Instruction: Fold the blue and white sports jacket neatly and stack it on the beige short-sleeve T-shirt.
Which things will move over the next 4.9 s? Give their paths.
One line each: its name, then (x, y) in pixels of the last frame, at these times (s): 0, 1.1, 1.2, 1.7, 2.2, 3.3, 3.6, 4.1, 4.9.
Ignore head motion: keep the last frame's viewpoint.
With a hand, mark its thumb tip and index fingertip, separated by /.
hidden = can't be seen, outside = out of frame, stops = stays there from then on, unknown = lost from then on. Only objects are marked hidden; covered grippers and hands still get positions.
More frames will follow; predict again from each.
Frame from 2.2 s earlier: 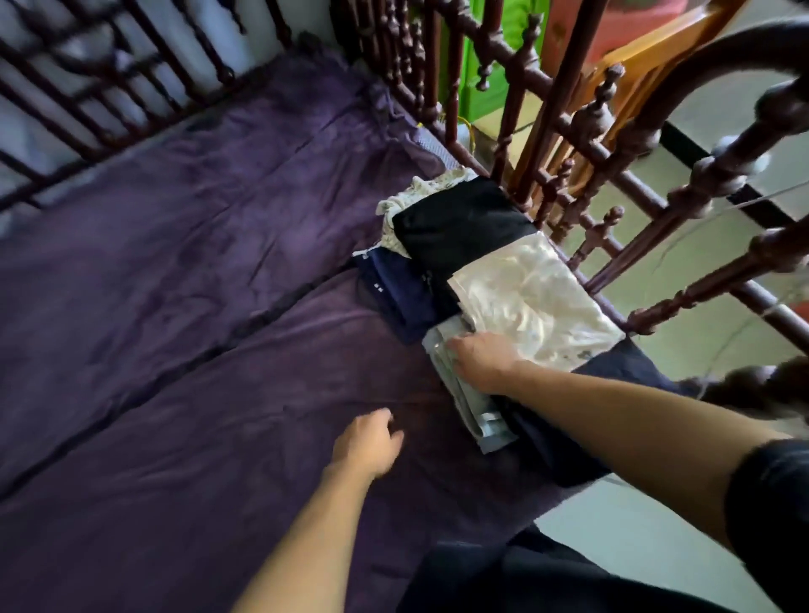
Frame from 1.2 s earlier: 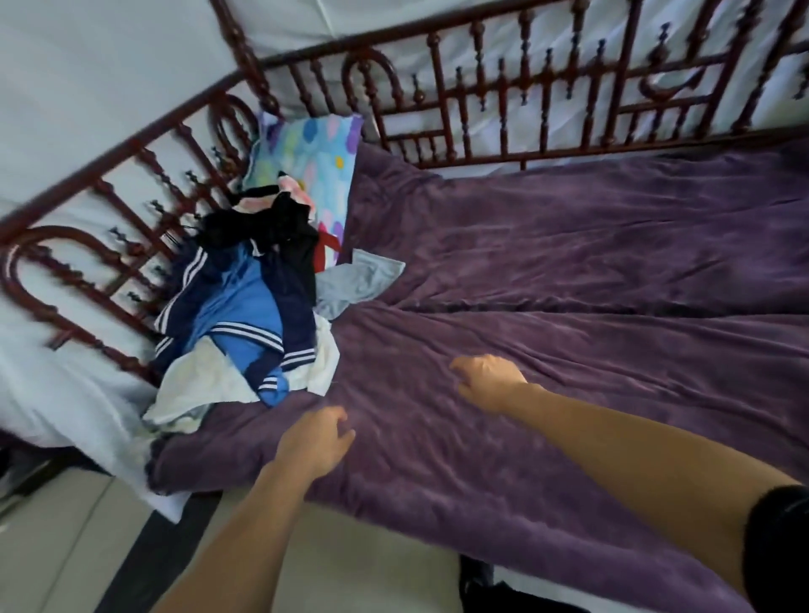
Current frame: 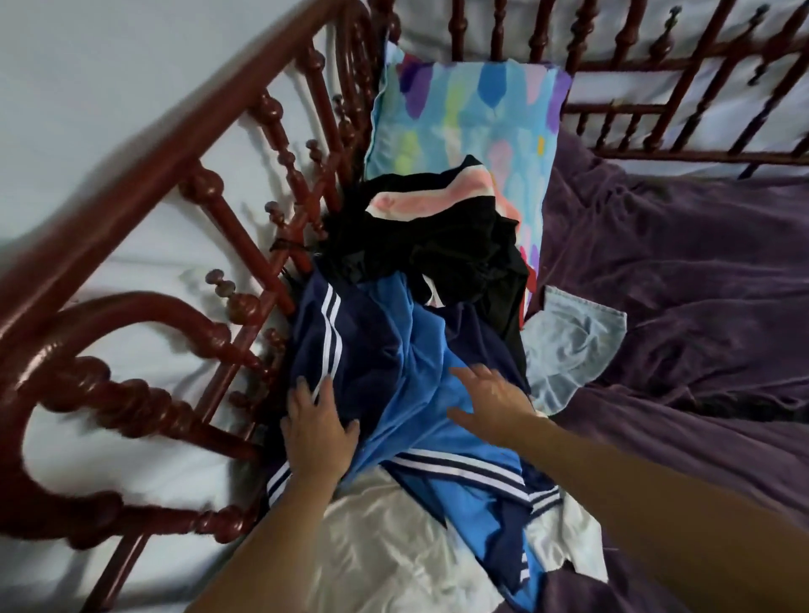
blue and navy sports jacket with white stripes: (404, 398) (662, 542) (765, 606) outside outside outside outside outside outside
left hand: (357, 420)/(327, 377) outside outside outside (794, 582)/(780, 565) outside outside outside outside
right hand: (448, 410)/(450, 363) outside outside outside outside outside outside outside outside

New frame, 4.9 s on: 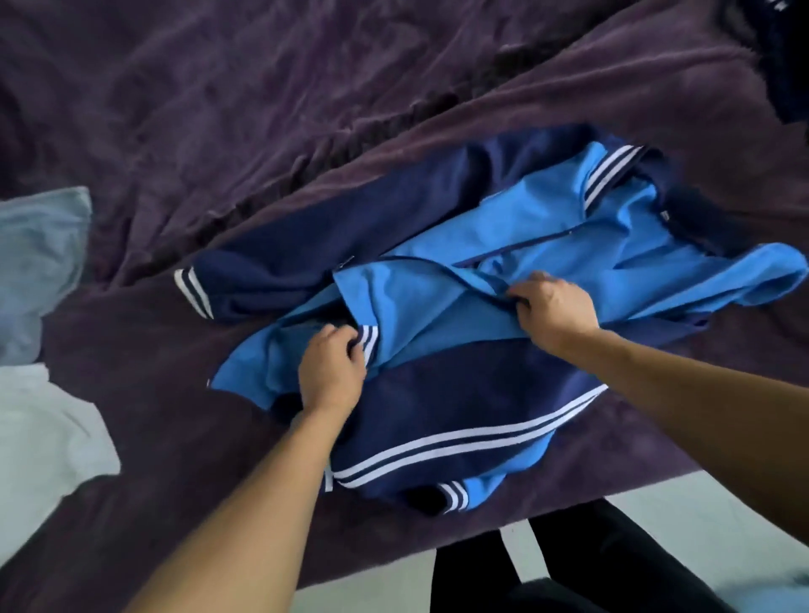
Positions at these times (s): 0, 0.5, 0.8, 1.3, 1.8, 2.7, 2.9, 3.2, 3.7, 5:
blue and navy sports jacket with white stripes: (468, 316) (456, 337) (447, 329) (473, 325) (466, 320) (455, 275) (455, 281) (446, 303) (440, 332) (474, 320)
left hand: (356, 346)/(356, 347) (286, 405)/(271, 382) (285, 354)/(267, 354) (358, 428)/(323, 455) (321, 358)/(306, 360) (393, 398)/(395, 356) (372, 380)/(377, 380) (393, 524)/(388, 522) (355, 372)/(346, 324) (569, 411)/(560, 413)
right hand: (524, 303)/(507, 296) (542, 325)/(538, 334) (501, 233)/(493, 195) (580, 272)/(580, 278) (493, 234)/(486, 227) (527, 361)/(531, 305) (549, 335)/(572, 342) (583, 285)/(581, 283) (558, 423)/(566, 416) (760, 387)/(750, 363)

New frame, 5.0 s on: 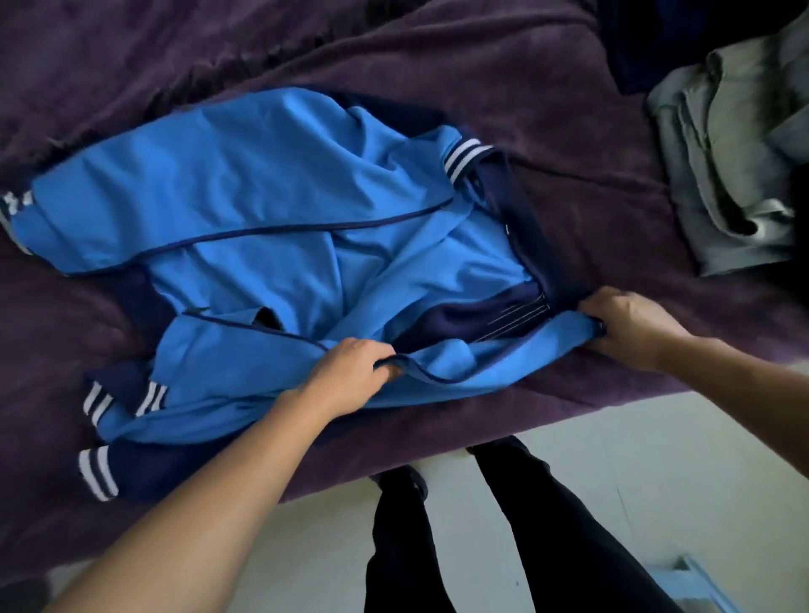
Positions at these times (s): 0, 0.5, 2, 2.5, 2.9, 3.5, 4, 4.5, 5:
blue and navy sports jacket with white stripes: (310, 265) (314, 246) (281, 285) (270, 270) (282, 277) (262, 270) (236, 271) (243, 276) (261, 301)
left hand: (399, 364)/(394, 368) (318, 268)/(293, 257) (119, 308)/(118, 315) (89, 224)/(67, 199) (167, 245)/(168, 224) (124, 259)/(102, 213) (42, 252)/(34, 257) (75, 343)/(70, 351) (137, 496)/(152, 488)
right hand: (584, 349)/(580, 326) (484, 176)/(495, 185) (230, 285)/(225, 255) (236, 72)/(257, 68) (240, 192)/(239, 168) (228, 205)/(225, 186) (205, 257)/(210, 249) (255, 329)/(261, 308) (354, 429)/(353, 407)

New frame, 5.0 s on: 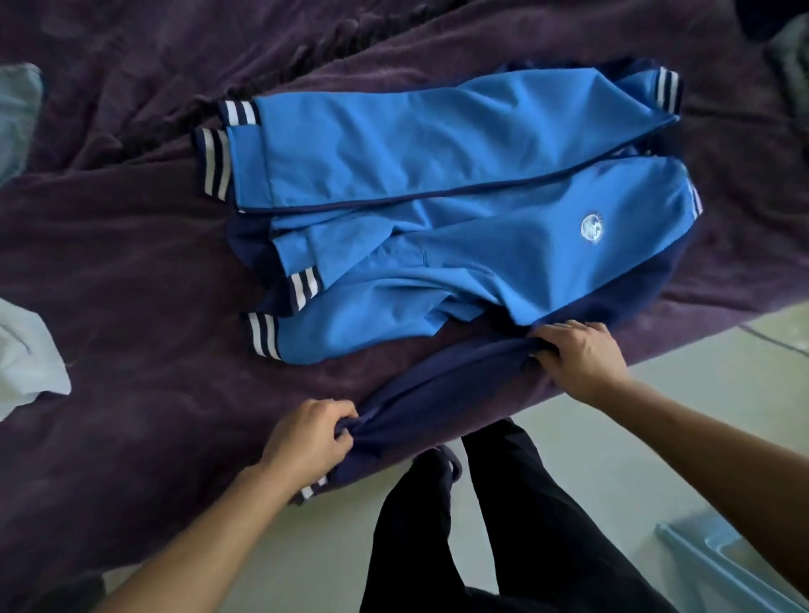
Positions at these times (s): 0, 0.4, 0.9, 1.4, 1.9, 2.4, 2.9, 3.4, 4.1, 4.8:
blue and navy sports jacket with white stripes: (449, 234) (463, 218) (459, 217) (459, 241) (466, 245) (467, 242) (477, 231) (483, 239) (483, 249) (495, 228)
left hand: (342, 430)/(353, 422) (314, 226)/(295, 215) (319, 366)/(297, 329) (341, 339)/(298, 309) (346, 303)/(350, 291) (356, 266)/(351, 253) (333, 253)/(332, 256) (286, 140)/(276, 107) (343, 265)/(326, 257) (313, 198)/(312, 164)
right hand: (539, 353)/(531, 335) (572, 197)/(575, 197) (550, 300)/(533, 275) (611, 286)/(604, 274) (572, 293)/(560, 284) (557, 240)/(556, 235) (564, 167)/(568, 171) (477, 98)/(483, 95) (569, 209)/(551, 205) (620, 98)/(649, 76)

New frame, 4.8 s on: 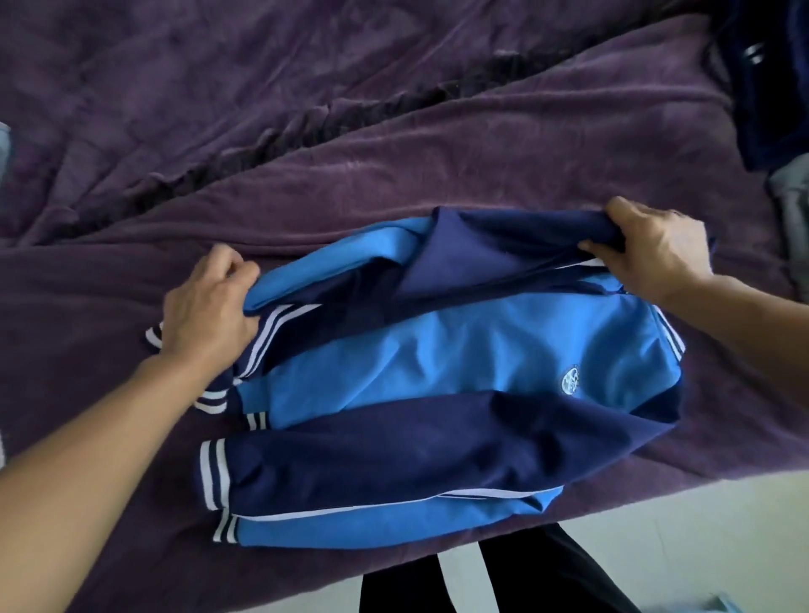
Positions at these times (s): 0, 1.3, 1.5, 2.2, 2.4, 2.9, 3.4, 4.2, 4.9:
blue and navy sports jacket with white stripes: (430, 373) (450, 426) (443, 424) (356, 487) (340, 516) (362, 485) (182, 524) (238, 478) (196, 589)
left hand: (247, 316)/(244, 287) (419, 482)/(411, 426) (422, 481)/(417, 422) (238, 434)/(246, 402) (330, 441)/(347, 414) (344, 431)/(356, 406) (33, 371)/(48, 356) (250, 437)/(278, 385) (231, 486)/(264, 448)
right hand: (585, 241)/(615, 227) (645, 351)/(711, 335) (629, 377)/(669, 378) (346, 504)/(363, 448) (459, 475)/(460, 451) (473, 443)/(491, 432) (127, 544)/(164, 479) (240, 497)/(305, 456) (236, 551)/(296, 540)

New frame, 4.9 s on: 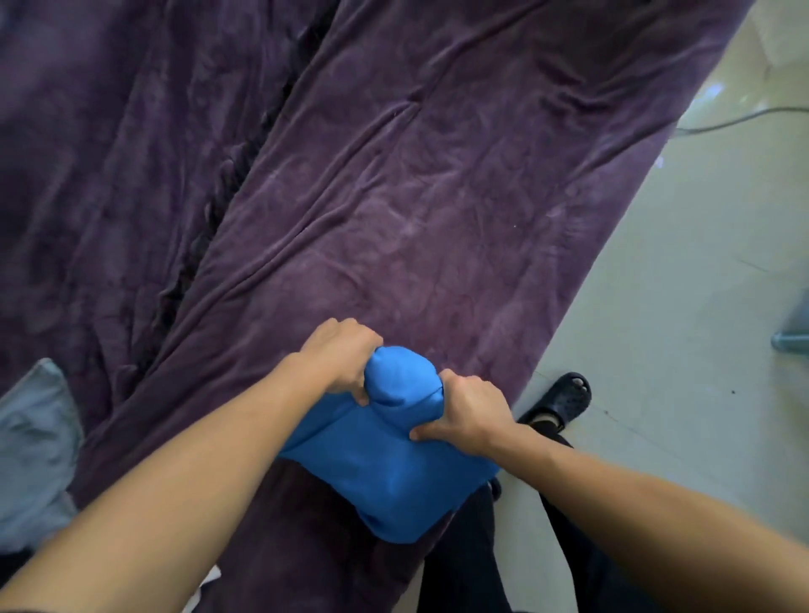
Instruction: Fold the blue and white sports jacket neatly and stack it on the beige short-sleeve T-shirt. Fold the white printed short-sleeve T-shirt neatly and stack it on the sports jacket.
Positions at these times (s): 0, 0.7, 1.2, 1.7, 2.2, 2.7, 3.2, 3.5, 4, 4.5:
blue and navy sports jacket with white stripes: (394, 442) (801, 26) outside outside outside outside outside outside outside hidden
left hand: (370, 401)/(369, 361) (688, 6)/outside outside outside outside outside outside outside (564, 100)/(528, 127) outside
right hand: (410, 435)/(443, 400) outside outside outside outside outside outside outside outside (326, 353)/(298, 320)

